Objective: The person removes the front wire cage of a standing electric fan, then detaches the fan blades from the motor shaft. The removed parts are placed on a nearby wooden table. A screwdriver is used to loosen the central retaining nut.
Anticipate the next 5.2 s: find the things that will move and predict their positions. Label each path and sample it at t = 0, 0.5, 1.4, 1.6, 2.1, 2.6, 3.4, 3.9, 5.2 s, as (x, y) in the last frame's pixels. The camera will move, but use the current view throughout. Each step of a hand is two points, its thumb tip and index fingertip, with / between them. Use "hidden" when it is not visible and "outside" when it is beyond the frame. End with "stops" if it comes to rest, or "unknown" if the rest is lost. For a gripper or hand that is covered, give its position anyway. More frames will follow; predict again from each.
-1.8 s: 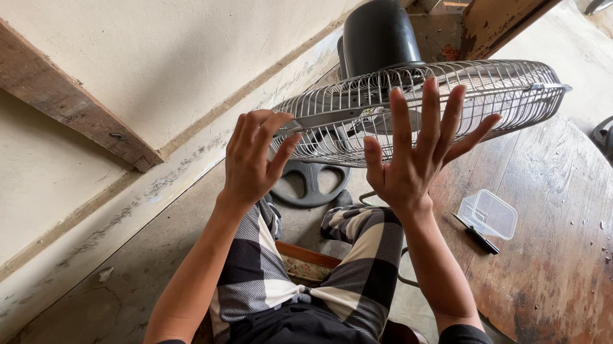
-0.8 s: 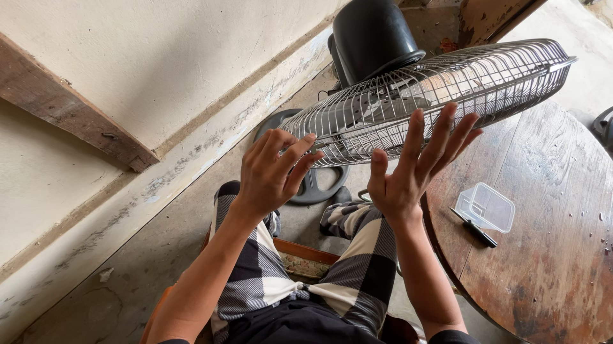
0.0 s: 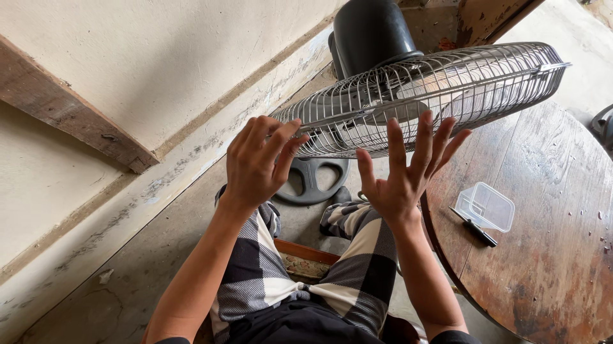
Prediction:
round wire front fan cage: (420, 118) (402, 115) (395, 115) (395, 114) (380, 112) (366, 118) (360, 116) (353, 115) (346, 121)
three-blade metal fan propeller: (395, 100) (380, 102) (375, 97) (377, 96) (372, 96) (365, 98) (363, 94) (360, 93) (350, 95)
black standing fan with rear wire guard: (386, 81) (376, 79) (374, 77) (375, 76) (373, 75) (371, 78) (369, 77) (366, 75) (357, 79)
left hand: (306, 141)/(299, 126) (281, 119)/(274, 105) (339, 136)/(312, 66) (329, 130)/(303, 58) (311, 111)/(287, 39) (364, 130)/(364, 46) (367, 119)/(365, 39) (343, 117)/(333, 35) (223, 104)/(203, 66)
right hand: (358, 149)/(390, 121) (364, 142)/(401, 112) (390, 132)/(456, 89) (396, 133)/(463, 88) (399, 132)/(494, 82) (389, 137)/(484, 87) (398, 143)/(484, 100) (408, 151)/(494, 117) (438, 182)/(482, 177)

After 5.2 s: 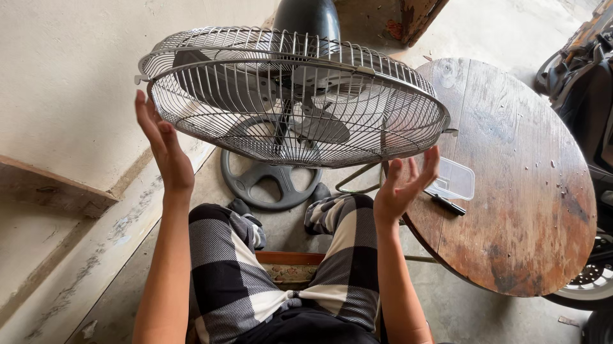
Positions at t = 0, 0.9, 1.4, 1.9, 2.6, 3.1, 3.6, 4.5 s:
round wire front fan cage: (295, 119) (294, 114) (290, 114) (284, 116) (280, 114) (285, 108) (283, 117) (286, 122)
left hand: (165, 127)/(139, 92) (165, 122)/(147, 97) (156, 117)/(147, 95) (146, 106)/(140, 92) (133, 105)/(141, 98) (142, 85)/(139, 80) (132, 88)/(146, 95) (165, 65)/(135, 47)
right hand: (396, 160)/(436, 147) (411, 158)/(436, 141) (411, 162)/(435, 147) (405, 172)/(427, 157) (408, 166)/(427, 153) (410, 164)/(418, 153) (405, 164)/(416, 150) (405, 120)/(417, 114)

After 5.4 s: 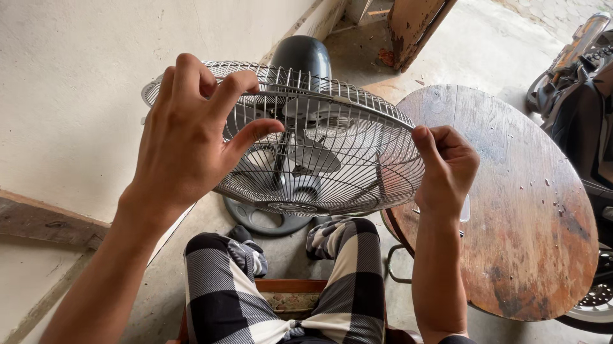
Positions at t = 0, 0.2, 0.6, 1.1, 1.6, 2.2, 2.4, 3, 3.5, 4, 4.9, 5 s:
round wire front fan cage: (290, 155) (292, 158) (294, 158) (296, 153) (289, 159) (289, 164) (285, 162) (261, 157) (291, 170) (294, 205) (293, 273) (292, 287)
three-blade metal fan propeller: (289, 122) (290, 124) (288, 122) (287, 121) (285, 125) (286, 125) (285, 123) (284, 124) (289, 120) (281, 108) stops
black standing fan with rear wire guard: (292, 107) (293, 108) (290, 107) (290, 106) (287, 109) (289, 109) (288, 107) (287, 110) (291, 104) (278, 94) stops
left hand: (279, 135)/(250, 84) (281, 139)/(241, 89) (281, 182)/(245, 101) (274, 168)/(236, 94) (271, 174)/(235, 112) (267, 177)/(235, 107) (259, 169)/(220, 99) (252, 171)/(223, 90) (268, 179)/(235, 108) (271, 231)/(238, 184) outside outside
right hand: (420, 130)/(421, 140) (423, 130)/(425, 138) (420, 129)/(422, 139) (421, 124)/(421, 139) (413, 140)/(417, 145) (425, 152)/(422, 177) (425, 145)/(424, 173) (409, 157)/(398, 179) (438, 147)/(428, 175) (439, 175)/(431, 188) (430, 266)/(414, 245) (435, 278)/(417, 251)

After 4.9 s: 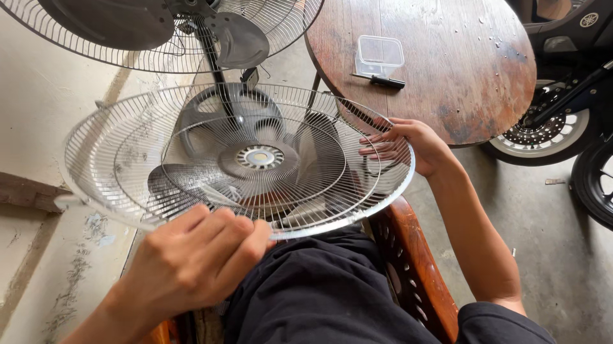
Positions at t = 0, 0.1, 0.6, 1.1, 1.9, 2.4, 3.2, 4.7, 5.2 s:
round wire front fan cage: (247, 160) (250, 171) (295, 151) (351, 130) (486, 80) (504, 33) (478, 19) (462, 24) (462, 24)
left hand: (262, 240)/(259, 229) (261, 263)/(261, 247) (250, 263)/(211, 214) (257, 230)/(210, 138) (352, 108)/(355, 85) (377, 39)/(385, 31) (377, 21)/(383, 9) (391, 71)/(390, 54) (335, 71)/(330, 49)
right hand: (388, 132)/(371, 122) (394, 140)/(375, 126) (431, 154)/(425, 121) (474, 172)/(483, 132) (562, 168)/(578, 141) (557, 128)/(575, 111) (522, 97)/(536, 86) (432, 106)/(443, 89) (385, 93)/(397, 62)

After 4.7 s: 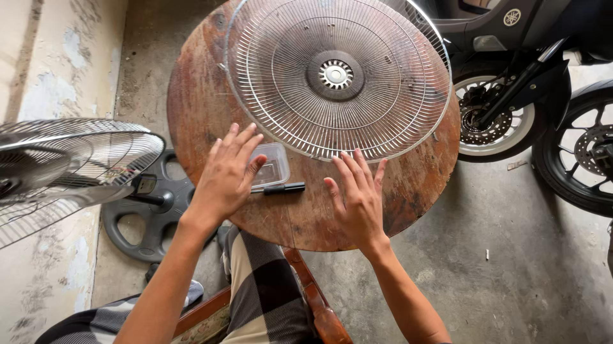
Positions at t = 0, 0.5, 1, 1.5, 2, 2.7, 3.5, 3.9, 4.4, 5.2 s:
three-blade metal fan propeller: (38, 196) (38, 196) (38, 196) (38, 196) (8, 189) outside outside outside outside (22, 188)
black standing fan with rear wire guard: (43, 174) (43, 174) (43, 174) (43, 174) (38, 149) (20, 152) (4, 161) (21, 158) stops
left hand: (262, 160)/(260, 136) (157, 223)/(140, 203) outside outside outside outside outside outside (29, 217)/outside (50, 183)/(29, 178)
right hand: (327, 180)/(336, 157) (245, 211)/(242, 178) (109, 226)/(75, 187) outside outside outside outside (54, 134)/(11, 100) (79, 174)/(34, 140) (85, 171)/(73, 161)

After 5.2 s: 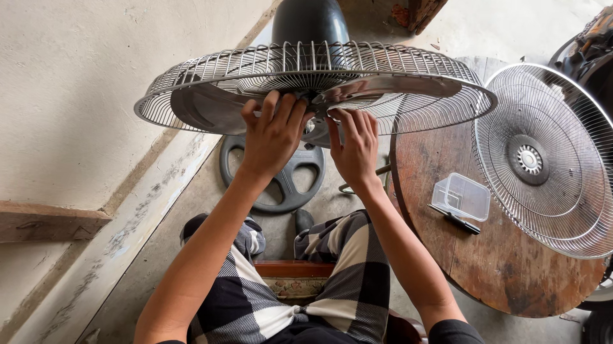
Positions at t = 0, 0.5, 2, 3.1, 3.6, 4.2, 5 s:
three-blade metal fan propeller: (309, 112) (312, 113) (311, 111) (313, 120) (315, 143) (313, 192) (302, 226)
left hand: (309, 115)/(301, 103) (310, 114)/(301, 106) (301, 113)/(303, 104) (294, 121)/(302, 116) (300, 148)/(305, 138) (302, 197)/(301, 192) (293, 225)/(288, 217)
right hand: (330, 120)/(333, 109) (324, 118)/(325, 107) (324, 118)/(326, 110) (321, 125)/(319, 118) (325, 149)/(324, 143) (323, 194)/(326, 185) (340, 210)/(385, 183)

